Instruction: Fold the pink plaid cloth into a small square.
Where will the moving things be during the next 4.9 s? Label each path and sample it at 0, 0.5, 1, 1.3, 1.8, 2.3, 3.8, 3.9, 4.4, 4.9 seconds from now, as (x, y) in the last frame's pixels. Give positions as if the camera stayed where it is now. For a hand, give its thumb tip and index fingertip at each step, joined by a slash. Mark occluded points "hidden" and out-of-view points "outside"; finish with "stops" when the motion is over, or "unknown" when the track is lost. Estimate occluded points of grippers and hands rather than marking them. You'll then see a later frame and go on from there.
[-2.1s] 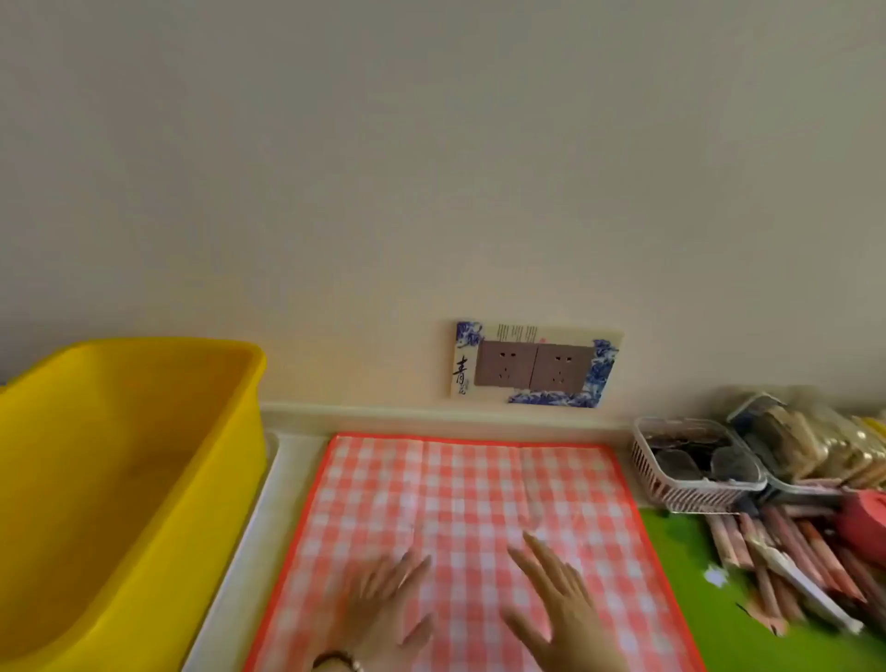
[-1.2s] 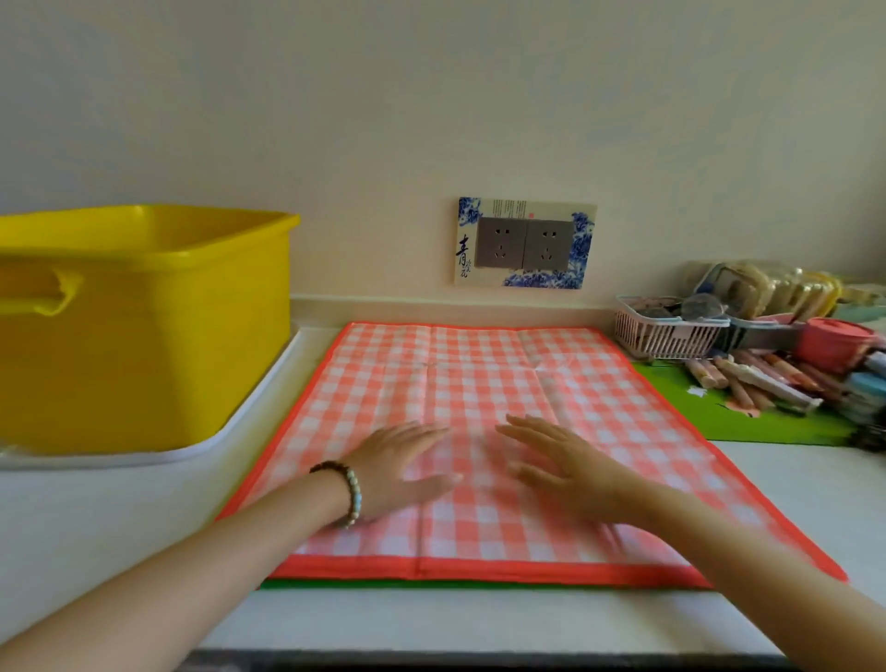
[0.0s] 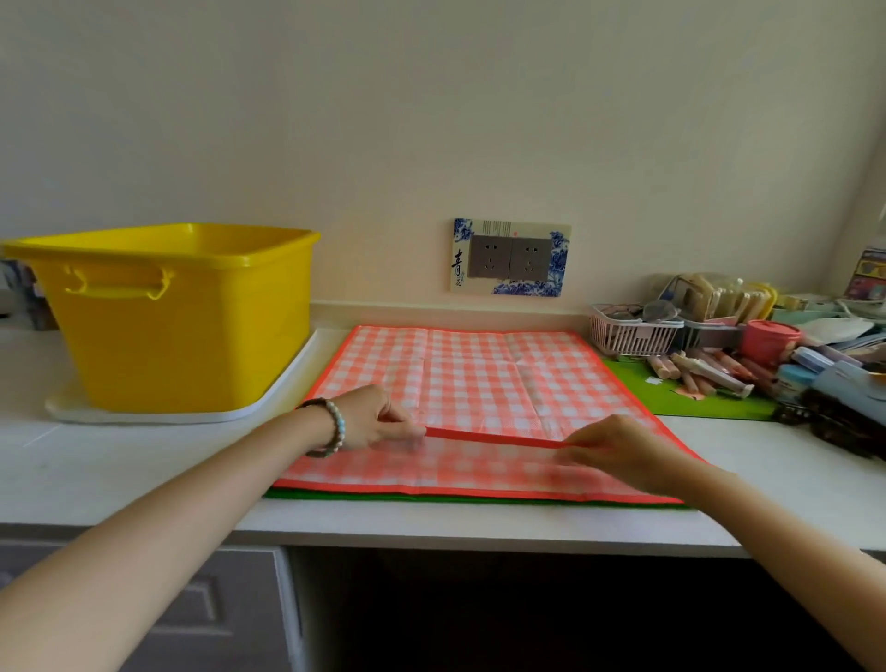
pink plaid cloth: (478, 391) (491, 385) (476, 402) (465, 404) (469, 396) (469, 396) (469, 396) (469, 396) (471, 389) (475, 389)
left hand: (428, 430)/(423, 449) (432, 317)/(423, 323) (455, 388)/(449, 371) (450, 415)/(445, 391) (444, 415)/(439, 386) (462, 422)/(453, 391) (410, 428)/(404, 395) (428, 439)/(424, 399) (427, 423)/(428, 425) (433, 390)/(392, 408)
right hand: (560, 456)/(549, 458) (562, 330)/(561, 328) (518, 364)/(517, 363) (515, 379)/(515, 381) (455, 402)/(449, 389) (556, 414)/(556, 392) (477, 424)/(467, 397) (477, 425)/(467, 397) (489, 431)/(477, 403) (549, 414)/(542, 425)

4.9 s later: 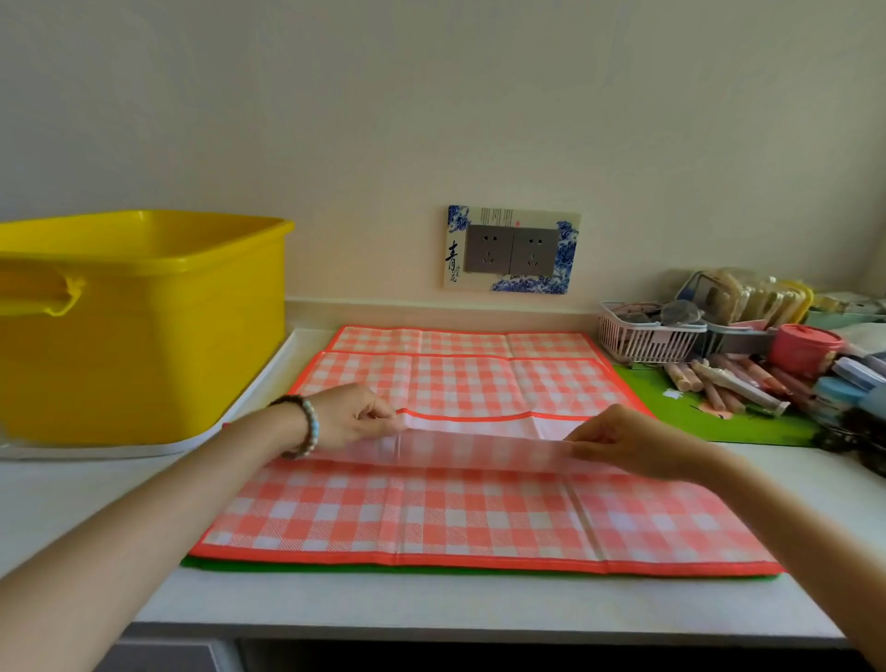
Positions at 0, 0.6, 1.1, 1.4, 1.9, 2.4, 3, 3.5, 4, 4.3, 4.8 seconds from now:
left hand: (418, 423)/(369, 442) (450, 382)/(463, 354) (459, 441)/(458, 401) (455, 426)/(447, 390) (445, 427)/(445, 398) (455, 436)/(441, 395) (462, 440)/(441, 395) (460, 449)/(440, 398) (390, 426)/(376, 395) (462, 400)/(445, 374) (482, 396)/(452, 394)
right hand: (558, 449)/(550, 462) (552, 385)/(554, 390) (523, 399)/(524, 399) (525, 389)/(525, 391) (465, 395)/(463, 381) (528, 423)/(525, 397) (596, 425)/(598, 396) (474, 442)/(475, 409) (483, 441)/(479, 406) (486, 433)/(483, 405) (497, 437)/(501, 404)

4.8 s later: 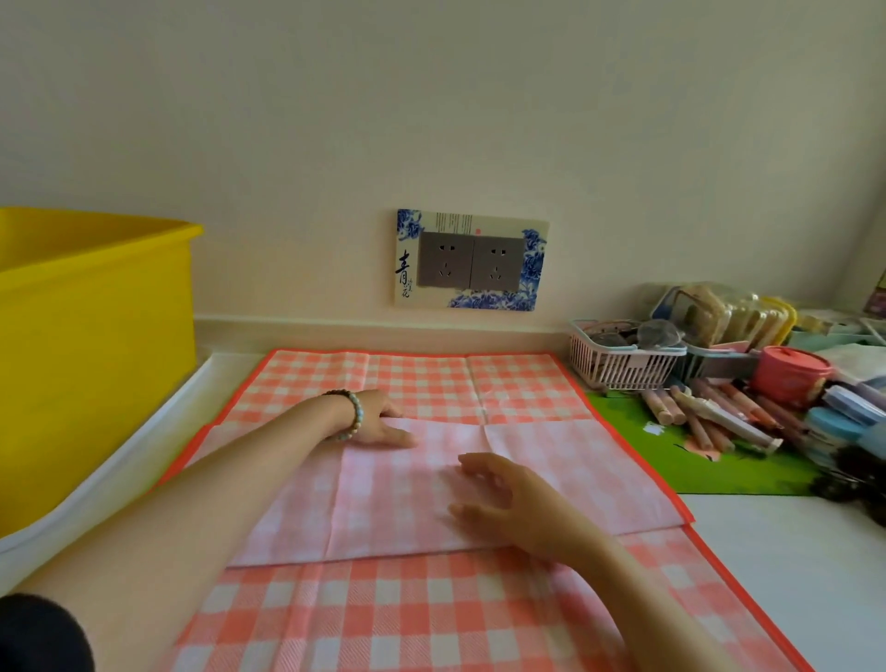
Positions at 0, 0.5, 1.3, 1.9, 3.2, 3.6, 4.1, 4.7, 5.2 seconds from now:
pink plaid cloth: (422, 482) (391, 493) (409, 515) (396, 532) (405, 443) (403, 445) (403, 445) (405, 446) (402, 494)
left hand: (432, 443)/(399, 436) (360, 411)/(358, 399) (348, 596)/(372, 518) outside/(356, 525) (343, 491)/(343, 449) (382, 540)/(399, 496) (375, 552)/(395, 499) (380, 561)/(393, 497) (304, 552)/(379, 497)
right hand: (448, 506)/(455, 455) (461, 460)/(503, 423) (479, 482)/(489, 448) (516, 562)/(460, 533) (471, 458)/(486, 484) (435, 484)/(428, 443) (443, 559)/(428, 496) (468, 510)/(441, 481) (494, 589)/(462, 573)

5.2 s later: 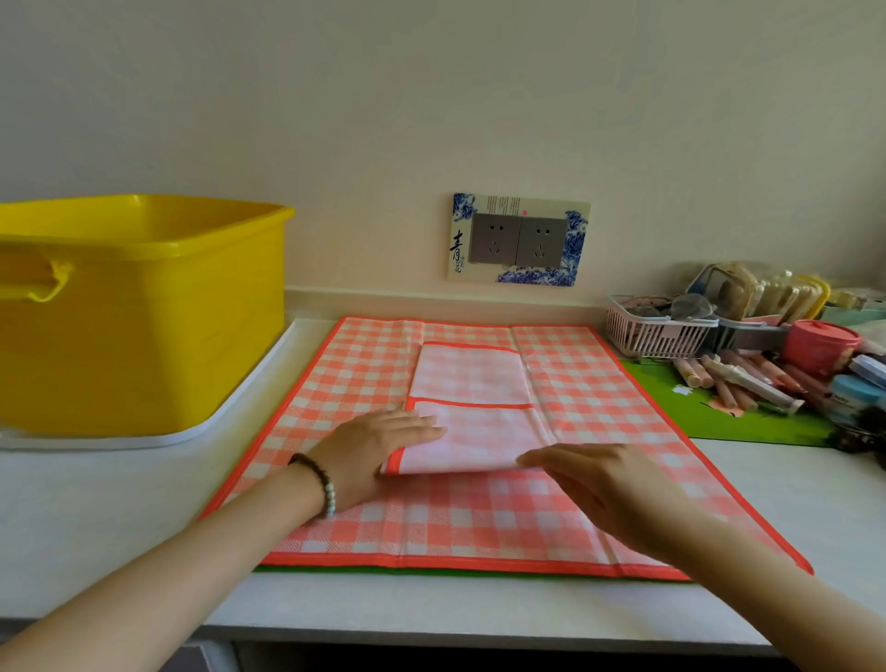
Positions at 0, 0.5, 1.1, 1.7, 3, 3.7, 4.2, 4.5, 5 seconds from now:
pink plaid cloth: (471, 412) (485, 460) (484, 427) (479, 406) (476, 408) (476, 408) (476, 408) (480, 405) (486, 391)
left hand: (392, 456)/(449, 418) (376, 494)/(456, 490) (412, 450)/(437, 443) (431, 419)/(405, 385) (449, 372)/(448, 355) (442, 386)/(438, 362) (449, 380)/(434, 357) (455, 394)/(418, 368) (461, 395)/(419, 360)
right hand: (542, 476)/(518, 465) (553, 492)/(502, 450) (550, 464)/(530, 461) (524, 415)/(542, 413) (502, 403)/(513, 378) (458, 384)/(461, 362) (506, 382)/(525, 362) (528, 395)/(537, 401) (511, 383)/(513, 382)

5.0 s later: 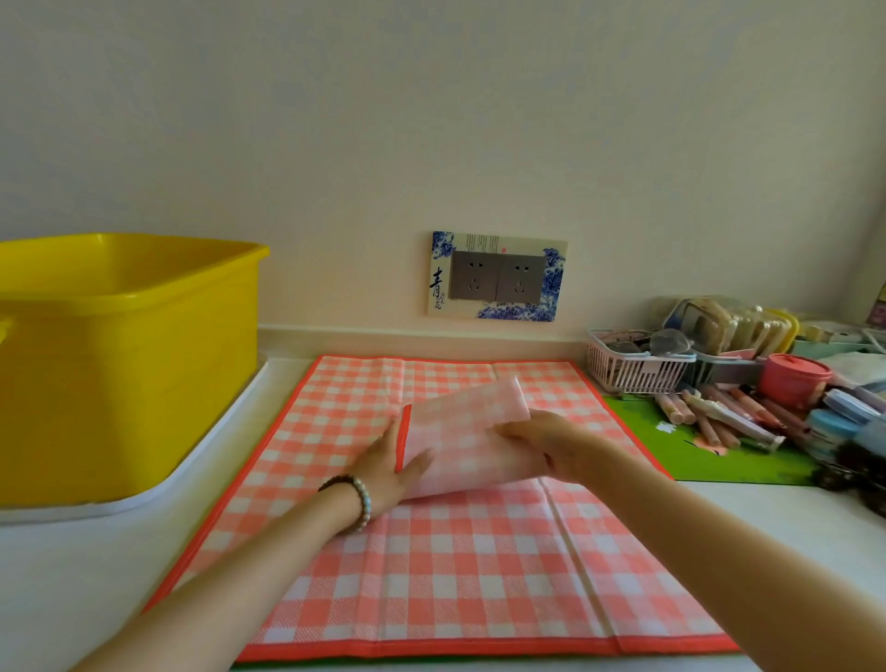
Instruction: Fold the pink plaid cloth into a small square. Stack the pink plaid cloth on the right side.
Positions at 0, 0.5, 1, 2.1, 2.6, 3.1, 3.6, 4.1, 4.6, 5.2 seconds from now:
pink plaid cloth: (468, 438) (708, 424) (785, 494) (769, 509) stops
pink plaid cloth: (457, 506) (457, 506) (457, 506) (457, 506) (457, 506) (454, 473) (454, 465) (470, 454) (456, 449) (453, 439)
left hand: (442, 444)/(398, 405) (620, 420)/(615, 411) (710, 483)/(702, 478) (623, 472)/(573, 397) outside/(420, 534) (401, 642)/(415, 563) (383, 554)/(372, 578) (395, 394)/(377, 399) (430, 460)/(421, 427) (428, 462)/(420, 432)
right hand: (493, 428)/(495, 426) (745, 415)/(733, 403) (808, 482)/(813, 482) (683, 459)/(679, 425) (486, 657)/(459, 549) (503, 650)/(470, 577) (579, 572)/(564, 586) (541, 425)/(542, 421) (509, 430)/(513, 432) (471, 416)/(471, 408)

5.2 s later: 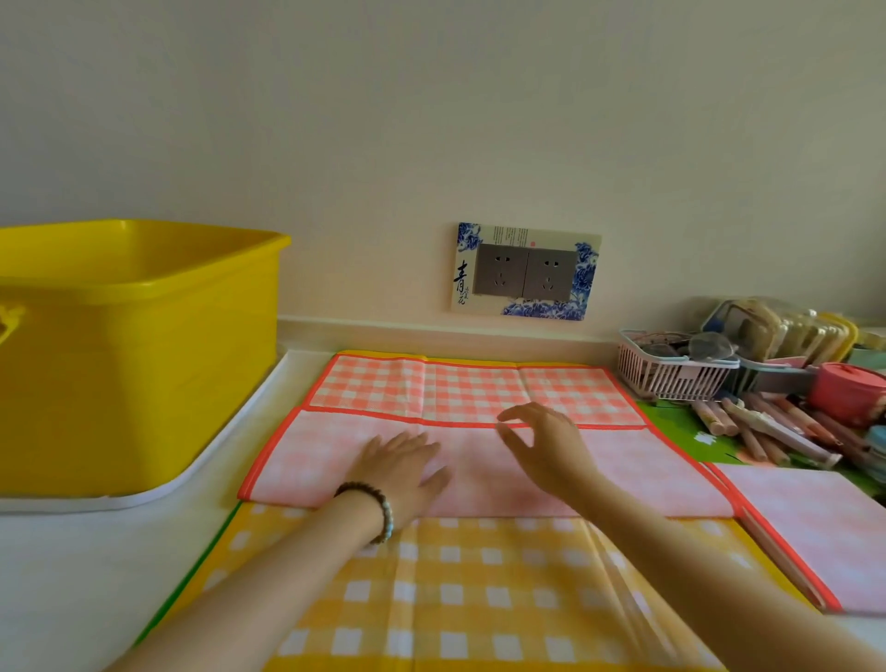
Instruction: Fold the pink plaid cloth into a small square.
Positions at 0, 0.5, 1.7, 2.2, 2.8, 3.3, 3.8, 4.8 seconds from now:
pink plaid cloth: (478, 443) (480, 437) (480, 437) (480, 437) (484, 442) (482, 444) (501, 491) (490, 464)
left hand: (451, 467)/(442, 434) (447, 468)/(444, 430) (468, 494)/(455, 444) (380, 491)/(383, 438) (421, 510)/(427, 473) (412, 473)/(418, 470) (401, 414)/(334, 444) (460, 469)/(457, 442)
right hand: (498, 420)/(497, 411) (473, 470)/(469, 439) (476, 488)/(479, 446) (479, 488)/(479, 445) (479, 486)/(480, 447) (526, 507)/(505, 475) (598, 511)/(648, 542) (547, 429)/(547, 430)

